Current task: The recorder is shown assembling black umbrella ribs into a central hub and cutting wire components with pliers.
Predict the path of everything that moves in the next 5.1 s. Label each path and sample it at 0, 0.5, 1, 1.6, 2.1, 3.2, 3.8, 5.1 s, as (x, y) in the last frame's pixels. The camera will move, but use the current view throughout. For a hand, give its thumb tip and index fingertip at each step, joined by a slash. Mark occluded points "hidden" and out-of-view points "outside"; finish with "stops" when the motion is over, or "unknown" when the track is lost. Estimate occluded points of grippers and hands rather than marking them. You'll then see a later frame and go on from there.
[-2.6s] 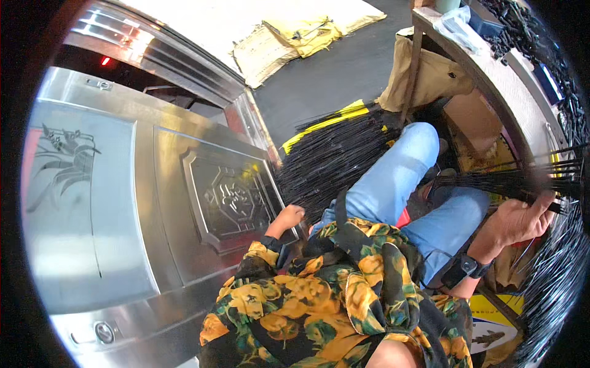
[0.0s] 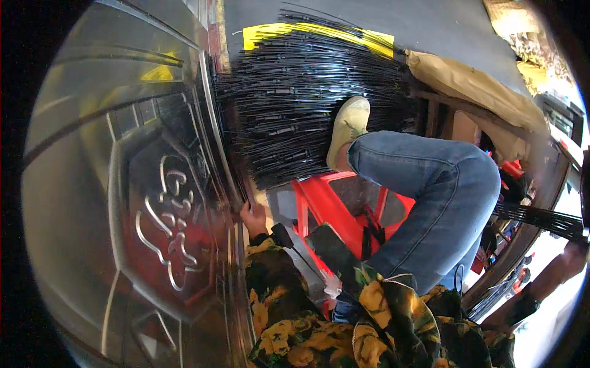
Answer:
black umbrella rib assembly with hub: hidden hidden (522, 211) (521, 226) (498, 258) (484, 289) (493, 273) (531, 248)
black umbrella rib assembly with hub: (242, 175) (245, 176) (230, 186) outside hidden hidden hidden hidden
left hand: (244, 203)/(247, 199) (242, 212)/(244, 207) (233, 232)/(236, 228) outside (487, 201)/(510, 180) (484, 192)/(502, 174) (483, 288)/(507, 267) (531, 250)/(533, 240)

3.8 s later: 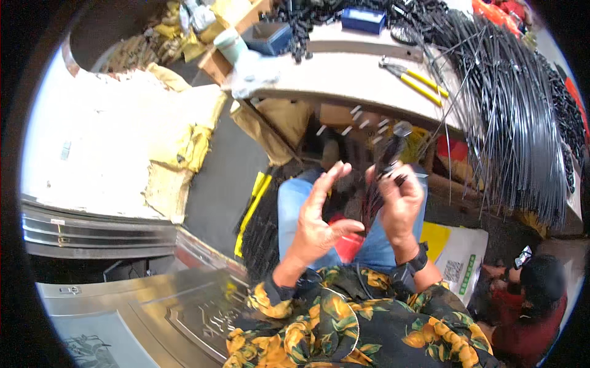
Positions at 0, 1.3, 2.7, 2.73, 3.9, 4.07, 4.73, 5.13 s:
black umbrella rib assembly with hub: (383, 175) (238, 185) (249, 190) (249, 190) (244, 193) (243, 197) (267, 183) (299, 187)
yellow-handled pliers: (415, 80) (415, 80) (415, 80) (415, 80) (415, 80) (415, 80) (415, 80) (400, 74)
left hand: (364, 226)/(337, 166) (240, 182)/(241, 172) (238, 191)/(255, 179) (238, 191)/(256, 178) (241, 196)/(265, 186) (239, 201)/(263, 189) (300, 190)/(289, 174) (316, 181)/(306, 164)
right hand: (379, 177)/(383, 180) (261, 192)/(267, 182) (267, 203)/(275, 195) (267, 203)/(275, 195) (268, 201)/(277, 187) (269, 202)/(280, 189) (286, 189)/(299, 184) (401, 84)/(411, 78)

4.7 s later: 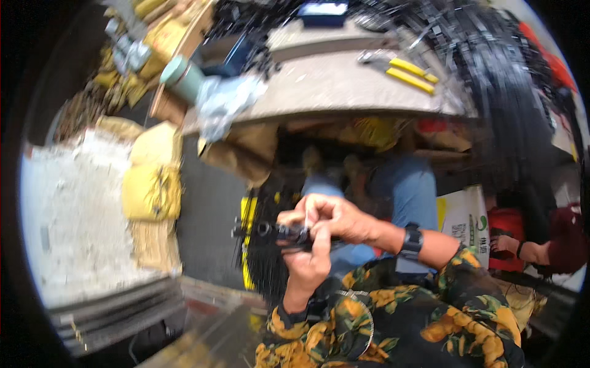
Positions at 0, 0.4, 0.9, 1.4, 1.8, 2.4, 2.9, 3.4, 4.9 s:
black umbrella rib assembly with hub: (284, 235) (318, 226) (335, 253) (349, 237) (316, 254) (310, 261) (319, 266) (316, 258) (325, 238)
yellow-handled pliers: (400, 71) (378, 69) (376, 47) (428, 164) (363, 164) (321, 167) (322, 169) (372, 156) hidden
single jointed black umbrella rib: hidden hidden hidden (344, 178) (315, 158) (298, 166) (396, 217) (432, 218) (487, 241)
left hand: (323, 231)/(304, 217) (332, 213)/(317, 200) (359, 236)/(348, 237) (369, 227)/(361, 227) (335, 239)/(319, 243) (323, 249)/(307, 251) (313, 253)/(299, 258) (317, 242)/(306, 246) (302, 224)/(294, 226)
right hand: (308, 234)/(317, 222) (383, 81)/(390, 73) (378, 50)/(388, 65) (435, 180)/(425, 165) (362, 187)/(368, 173) (322, 187)/(326, 179) (311, 190)/(317, 181) (333, 183)/(338, 174) (522, 118)/(522, 123)

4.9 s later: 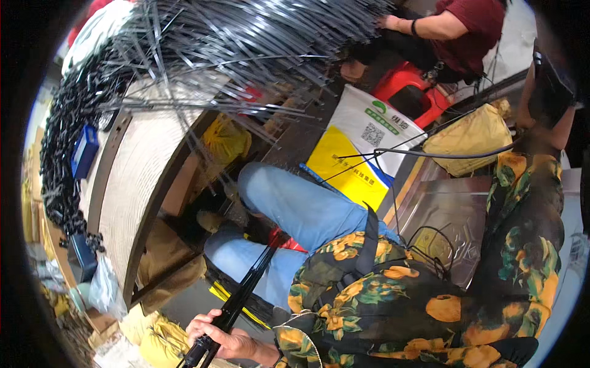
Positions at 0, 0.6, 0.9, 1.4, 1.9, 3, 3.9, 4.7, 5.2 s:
black umbrella rib assembly with hub: (229, 313) (305, 313) (358, 284) (365, 292) (352, 300) (225, 360) (228, 307) (234, 322) (241, 290)
yellow-handled pliers: hidden hidden hidden hidden hidden (280, 264) (124, 42) (247, 243) (269, 222)
left hand: (202, 324)/(201, 329) (311, 286)/(304, 293) (356, 285)/(356, 278) (374, 300)/(384, 293) (365, 302)/(370, 300) (211, 362)/(202, 362) (222, 293)/(217, 301) (238, 294)/(230, 306) (255, 275)/(213, 279)
right hand: outside/(309, 3) outside unknown

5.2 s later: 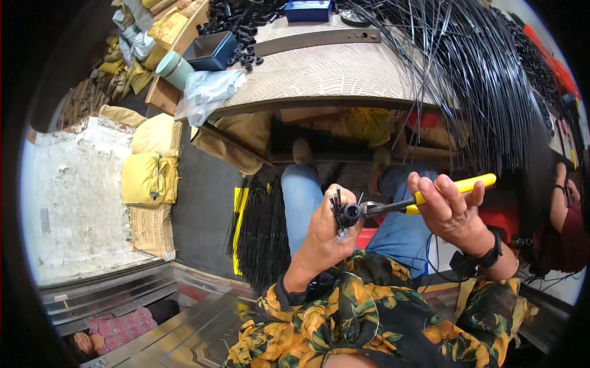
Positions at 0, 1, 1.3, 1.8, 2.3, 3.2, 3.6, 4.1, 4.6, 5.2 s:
black umbrella rib assembly with hub: (345, 215) (313, 235) (320, 251) (311, 256) (312, 250) (330, 232) (324, 216) (256, 234) (257, 231) (273, 262)
yellow-handled pliers: (419, 201) (378, 223) (394, 244) (384, 253) (382, 251) (389, 235) (365, 244) (342, 194) (340, 204) (354, 242)
left hand: (358, 218)/(347, 187) (351, 233)/(341, 223) (351, 272)/(353, 219) (340, 281)/(349, 233) (342, 275)/(356, 235) (339, 261)/(347, 202) (307, 240)/(350, 193) (290, 218)/(260, 180) (292, 215)/(267, 186) (311, 274)/(313, 210)
right hand: (413, 186)/(406, 176) (404, 230)/(399, 213) (416, 260)/(400, 250) (413, 264)/(386, 254) (416, 256)/(387, 245) (410, 255)/(401, 243) (383, 263)/(385, 278) (360, 181)/(343, 160) (350, 196)/(335, 180) (374, 252)/(359, 239)

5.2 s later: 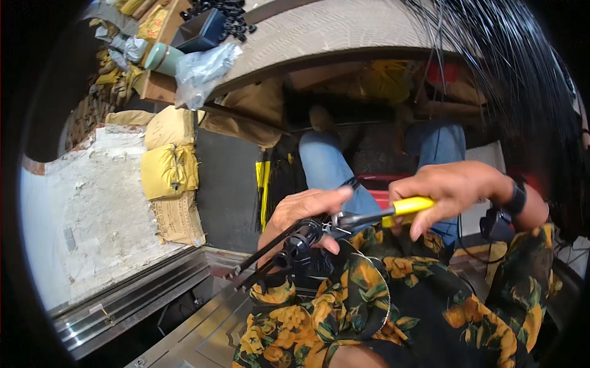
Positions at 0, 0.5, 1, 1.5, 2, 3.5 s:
black umbrella rib assembly with hub: (297, 244) (296, 229) (287, 205) (294, 206) (277, 195) (290, 218)
yellow-handled pliers: (385, 214) (386, 222) (361, 182) (387, 208) (373, 188) (362, 193)
left hand: (340, 254)/(336, 181) (336, 250)/(344, 200) (318, 213)/(323, 171) (282, 217)/(344, 175) (277, 207)/(322, 174) (289, 227)/(325, 176)
right hand: (408, 225)/(390, 211) (421, 241)/(386, 211) (393, 186)/(379, 170) (414, 228)/(415, 239) (386, 214)/(378, 197) (386, 189)/(380, 176)

